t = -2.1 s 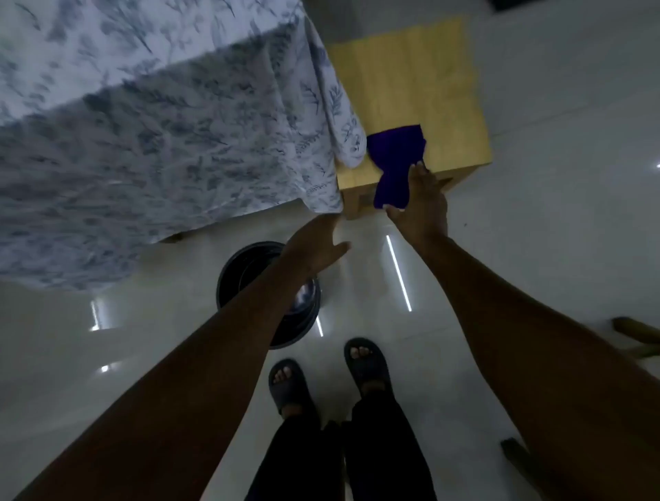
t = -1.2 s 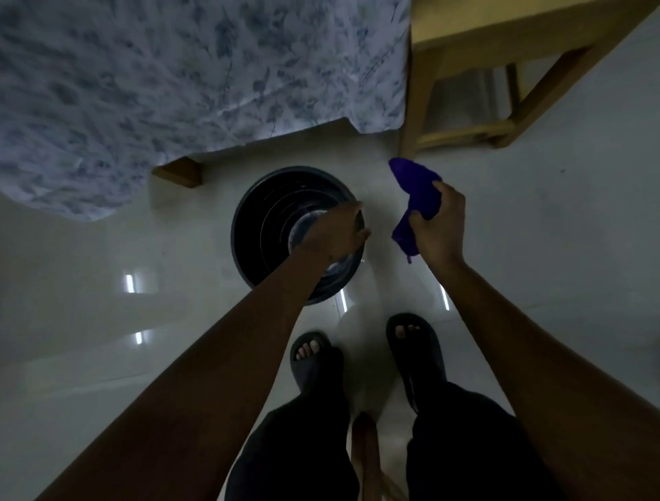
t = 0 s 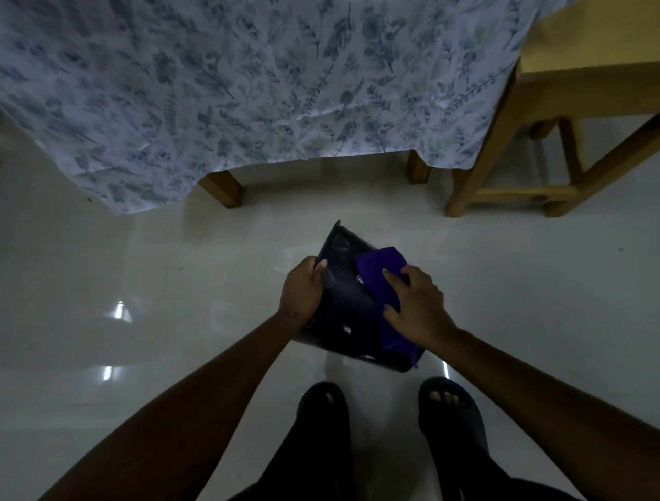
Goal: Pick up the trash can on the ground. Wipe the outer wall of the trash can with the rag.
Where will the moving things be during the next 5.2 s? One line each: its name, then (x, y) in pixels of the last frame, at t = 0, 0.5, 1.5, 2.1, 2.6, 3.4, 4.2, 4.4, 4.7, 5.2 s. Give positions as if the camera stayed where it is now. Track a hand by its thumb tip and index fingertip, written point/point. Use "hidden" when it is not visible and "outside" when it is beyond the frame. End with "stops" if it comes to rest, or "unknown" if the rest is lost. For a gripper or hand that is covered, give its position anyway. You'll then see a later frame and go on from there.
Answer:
purple rag: (389, 300) (387, 300) (379, 295) (385, 304) (385, 291) (378, 285) (383, 285) (389, 294) stops
left hand: (322, 259)/(321, 275) (312, 274)/(314, 286) (314, 260)/(313, 277) (311, 266)/(310, 284) (315, 262)/(314, 276) (313, 261)/(313, 277) (316, 256)/(317, 276) (320, 248)/(320, 265) (326, 276)/(323, 269) (330, 244)/(328, 253)
right hand: (378, 304)/(385, 268) (359, 312)/(355, 283) (358, 262)/(356, 243) (375, 264)/(375, 249) (356, 287)/(355, 263) (361, 263)/(360, 244) (372, 251)/(369, 239) (364, 282)/(362, 259) (374, 252)/(368, 244) (376, 263)/(375, 245)

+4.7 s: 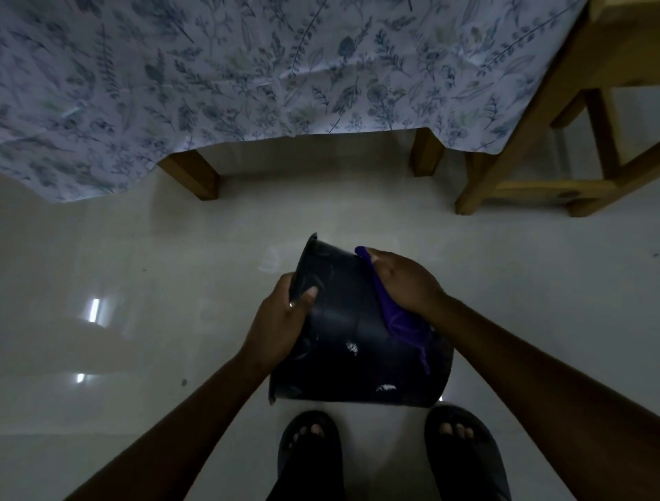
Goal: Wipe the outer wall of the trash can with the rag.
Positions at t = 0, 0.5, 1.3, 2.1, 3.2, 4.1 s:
purple rag: (395, 307) (397, 305) (408, 300) (390, 296) (401, 288) (391, 288)
black plastic trash can: (358, 325) (356, 324) (363, 309) stops
left hand: (317, 287)/(314, 278) (323, 245)/(320, 256) (319, 261)/(318, 272) (313, 259)/(311, 273) (323, 247)/(321, 264) (319, 254)/(316, 271)
right hand: (376, 255)/(369, 245) (381, 270)/(379, 247) (389, 275)/(390, 247) (359, 271)/(363, 241) (380, 263)/(382, 239) (360, 280)/(358, 252)

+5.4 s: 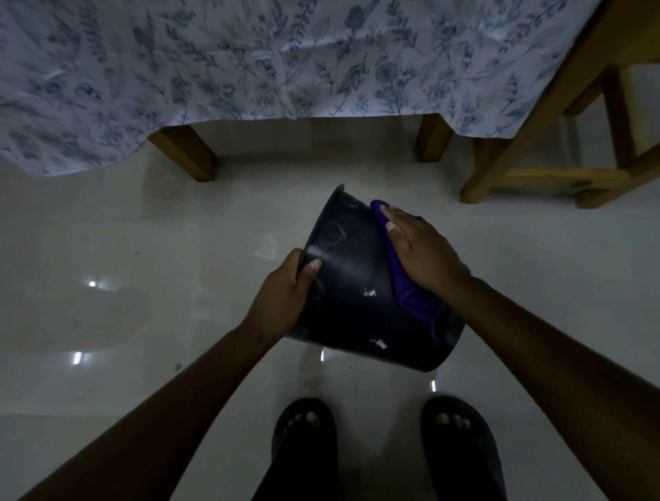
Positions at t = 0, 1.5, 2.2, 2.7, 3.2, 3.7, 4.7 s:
purple rag: (408, 272) (416, 294) (402, 283) (408, 292) (411, 293) (430, 287) (402, 277)
black plastic trash can: (371, 284) (370, 308) (370, 308) (371, 315) (369, 316) (378, 296) (376, 297)
left hand: (318, 259)/(320, 267) (335, 227)/(328, 251) (336, 226)/(328, 250) (334, 234)/(327, 258) (333, 233)/(326, 257) (337, 240)/(329, 258) (335, 236)/(332, 252)
right hand: (392, 223)/(388, 205) (387, 284)/(385, 253) (381, 255)/(375, 227) (395, 246)/(389, 225) (388, 268)/(384, 242) (401, 287)/(397, 253) (374, 258)/(372, 227)

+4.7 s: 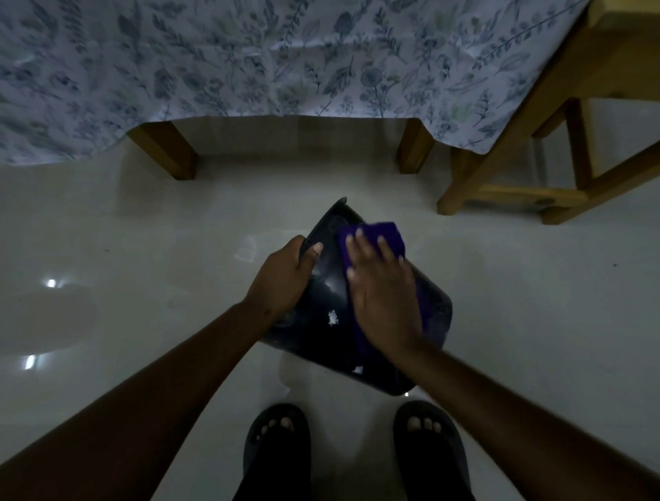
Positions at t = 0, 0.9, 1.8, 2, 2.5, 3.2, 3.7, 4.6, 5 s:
purple rag: (382, 284) (384, 278) (393, 313) (387, 288) (392, 308) (387, 290) (392, 282) stops
black plastic trash can: (356, 303) (355, 305) (350, 313) (349, 311) (346, 316) (356, 303) stops
left hand: (317, 242)/(314, 257) (321, 238)/(318, 257) (323, 247)/(318, 253) (327, 239)/(321, 246) (325, 243)/(320, 252) (312, 243)/(307, 262) (315, 238)/(312, 257) (314, 242)/(310, 262) (308, 249)/(307, 266)
right hand: (354, 265)/(354, 234) (361, 257)/(358, 230) (358, 318)/(354, 280) (370, 274)/(369, 244) (359, 319)/(352, 285) (370, 251)/(379, 224) (364, 265)/(368, 237) (360, 275)/(361, 245) (363, 249)/(366, 224)

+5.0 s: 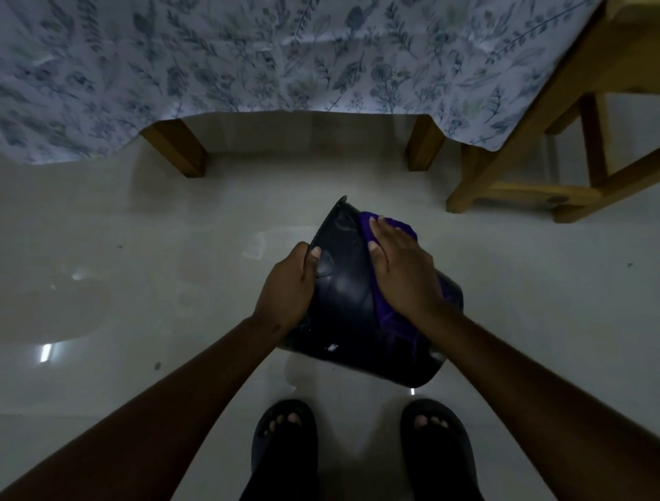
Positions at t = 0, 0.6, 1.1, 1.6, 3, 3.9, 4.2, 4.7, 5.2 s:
purple rag: (397, 277) (405, 267) (396, 302) (385, 291) (386, 288) (390, 293) (383, 290) (385, 290) (409, 286)
black plastic trash can: (367, 297) (369, 285) (349, 308) (345, 307) (348, 306) (346, 312) (344, 311) (348, 311) (363, 290)
left hand: (317, 246)/(316, 263) (340, 222)/(336, 236) (332, 223)/(322, 247) (331, 226)/(327, 244) (327, 225)/(325, 232) (320, 232)/(321, 239) (322, 232)/(325, 236) (325, 230)/(326, 237) (331, 226)/(331, 231)
right hand: (372, 246)/(375, 221) (380, 237)/(383, 212) (363, 315)/(359, 279) (361, 285)/(357, 252) (374, 261)/(367, 237) (360, 291)/(353, 264) (366, 252)/(361, 229) (349, 289)/(347, 258) (371, 296)/(372, 261)

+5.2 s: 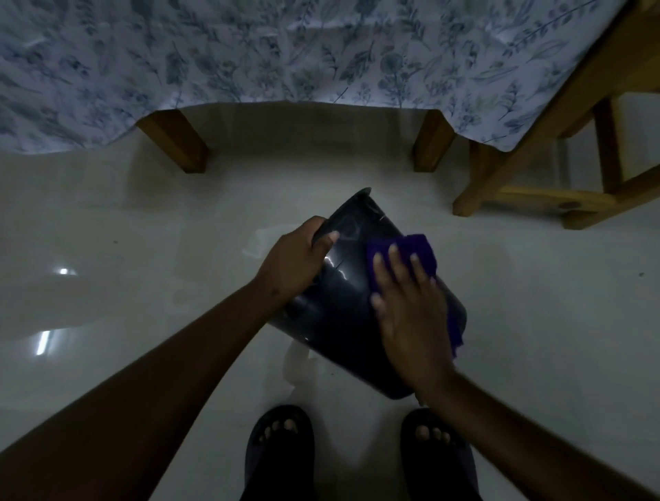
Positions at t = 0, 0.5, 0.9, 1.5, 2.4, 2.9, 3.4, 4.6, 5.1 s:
purple rag: (415, 292) (412, 299) (415, 298) (404, 301) (409, 270) (411, 273) (419, 261) (395, 301) (404, 298)
black plastic trash can: (366, 295) (369, 292) (369, 290) (370, 289) (369, 288) (369, 290) (375, 279) (369, 292) (371, 292)
left hand: (334, 227)/(334, 232) (340, 220)/(340, 227) (341, 220)/(341, 227) (349, 215)/(353, 217) (343, 218)/(346, 213) (347, 214)/(351, 211) (342, 212)/(347, 214) (309, 259)/(314, 267) (311, 253)/(315, 258)
right hand: (374, 302)/(375, 265) (373, 305)/(382, 264) (372, 307)/(383, 267) (355, 297)/(366, 256) (389, 233)/(388, 208) (373, 267)/(370, 236) (382, 249)/(379, 219) (355, 300)/(350, 265) (364, 297)/(366, 260)

